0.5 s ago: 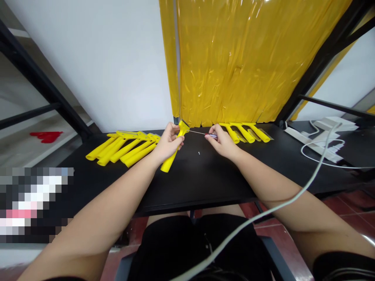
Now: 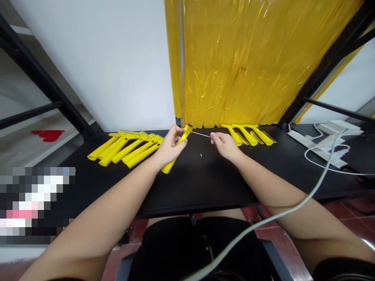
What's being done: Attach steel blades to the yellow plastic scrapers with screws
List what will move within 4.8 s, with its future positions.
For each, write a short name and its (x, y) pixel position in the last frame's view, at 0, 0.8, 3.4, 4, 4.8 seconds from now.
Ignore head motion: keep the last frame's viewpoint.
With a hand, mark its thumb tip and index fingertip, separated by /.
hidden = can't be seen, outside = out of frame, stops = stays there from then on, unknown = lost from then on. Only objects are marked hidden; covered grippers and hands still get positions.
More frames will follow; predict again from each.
yellow scraper with steel blade: (177, 149) (182, 138) (171, 147) (169, 147) (179, 160)
small screwdriver: (206, 136) (208, 137) (212, 153) hidden hidden
small silver screw: (201, 155) (201, 155) (201, 155) (198, 150) (194, 142)
left hand: (187, 142)/(181, 135) (185, 145)/(183, 138) (182, 140)/(175, 132) (178, 136)/(174, 130) (195, 151)/(191, 145)
right hand: (209, 134)/(213, 143) (208, 138)/(213, 140) (208, 227)/(204, 224) (202, 154)/(200, 155) (195, 143)/(196, 142)

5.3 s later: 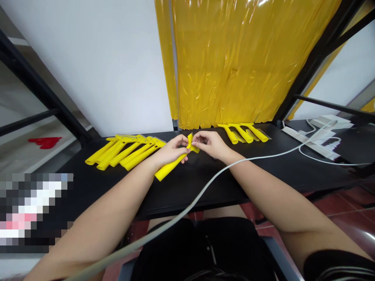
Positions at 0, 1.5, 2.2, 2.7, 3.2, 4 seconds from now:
yellow scraper with steel blade: (176, 161) (171, 153) (168, 153) (168, 153) (172, 154) (172, 154)
small screwdriver: hidden (209, 150) (196, 140) (196, 140) (198, 135) (198, 134)
small silver screw: (191, 144) (183, 136) (178, 132) (179, 133) (181, 132) (182, 132)
left hand: (192, 150)/(188, 145) (183, 143)/(178, 137) (178, 140)/(173, 135) (178, 141)/(174, 136) (181, 141)/(178, 136) (182, 141)/(178, 137)
right hand: (192, 145)/(193, 144) (206, 150)/(213, 148) (200, 144)/(202, 144) (200, 144)/(202, 144) (200, 134)/(204, 140) (200, 134)/(203, 137)

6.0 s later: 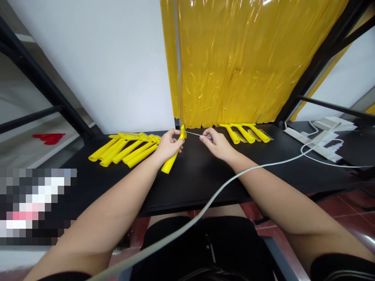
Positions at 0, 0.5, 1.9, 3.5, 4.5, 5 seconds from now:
yellow scraper with steel blade: (174, 152) (173, 150) (123, 145) (131, 149) stops
small screwdriver: (200, 136) (200, 137) (204, 151) (204, 151) (202, 152) (200, 141)
yellow plastic scraper handle: (231, 133) (231, 133) (231, 133) (231, 132) (203, 146) (205, 149)
left hand: (185, 141)/(182, 134) (185, 140)/(181, 134) (143, 144)/(144, 136) (167, 164)/(163, 166) (164, 214)/(163, 214) (168, 211)/(167, 203)

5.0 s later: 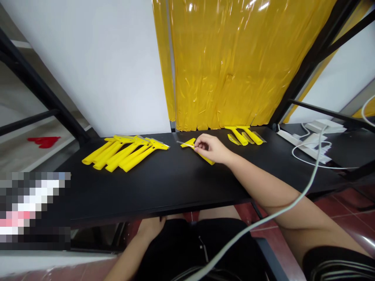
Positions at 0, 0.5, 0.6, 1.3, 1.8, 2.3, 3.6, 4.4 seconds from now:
small screwdriver: (190, 145) (205, 155) stops
yellow plastic scraper handle: (200, 152) (200, 152) (200, 152) (200, 152) (189, 153) (176, 158) (181, 148) (182, 149)
yellow plastic clamp plate: (233, 140) (223, 142) (221, 142) (208, 145) (204, 150) stops
steel scraper blade: (247, 138) (247, 138) (243, 139) (211, 148) (212, 153) (220, 152) (209, 144) (206, 142)
left hand: (162, 215)/(162, 206) (162, 215)/(161, 208) (162, 217)/(161, 213) (197, 175)/(202, 172) (196, 155)/(191, 157) (183, 156)/(179, 149) (178, 155)/(184, 147) (185, 154)/(184, 149)
right hand: (197, 149)/(197, 149) (215, 143)/(217, 143) (222, 139)/(225, 138) (214, 149)/(207, 148) (212, 151)/(207, 147) (221, 154)/(219, 152) (206, 146)/(210, 140) (207, 143)/(209, 139)

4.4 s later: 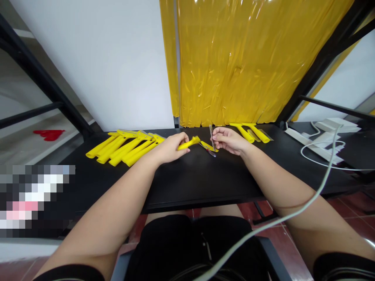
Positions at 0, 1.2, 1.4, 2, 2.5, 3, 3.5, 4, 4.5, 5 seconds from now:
yellow plastic clamp plate: (208, 146) (208, 146) (208, 146) (209, 146) (210, 145) (215, 141) (205, 143) (203, 145) (202, 146) (199, 141)
steel scraper blade: (212, 137) (204, 142) (201, 141) (198, 139) (197, 140) (199, 143) (202, 147) (203, 150) (202, 150) (200, 145)
left hand: (189, 149)/(188, 144) (195, 149)/(203, 145) (193, 148)/(201, 144) (190, 146)/(197, 143) (189, 147)/(197, 142) (190, 148)/(200, 146) (191, 151)/(201, 143) (192, 152)/(203, 146) (193, 151)/(205, 148) (192, 147)/(201, 142)
right hand: (212, 139)/(214, 135) (201, 140)/(204, 139) (210, 139)/(211, 139) (217, 152)/(212, 147) (221, 148)/(216, 144) (212, 136)/(214, 130) (204, 136)/(206, 132) (201, 139)/(204, 135) (200, 140)/(204, 137) (202, 146)/(200, 136)

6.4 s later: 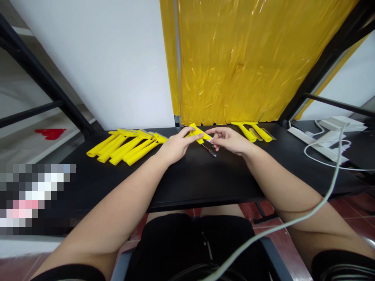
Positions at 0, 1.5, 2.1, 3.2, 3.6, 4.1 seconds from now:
yellow plastic scraper handle: (189, 139) (192, 144) stops
yellow plastic clamp plate: (200, 133) (205, 140) (206, 143) stops
steel scraper blade: (204, 133) (208, 138) (209, 142) (209, 145) stops
left hand: (192, 141)/(203, 136) (196, 148)/(206, 146) (196, 150)/(206, 149) (195, 151)/(208, 148) (196, 151)/(206, 149) (197, 152)/(203, 150)
right hand: (209, 143)/(205, 135) (208, 140)/(208, 137) (207, 142)/(209, 142) (206, 145)/(206, 143) (204, 143)/(205, 141) (203, 145)/(207, 144)

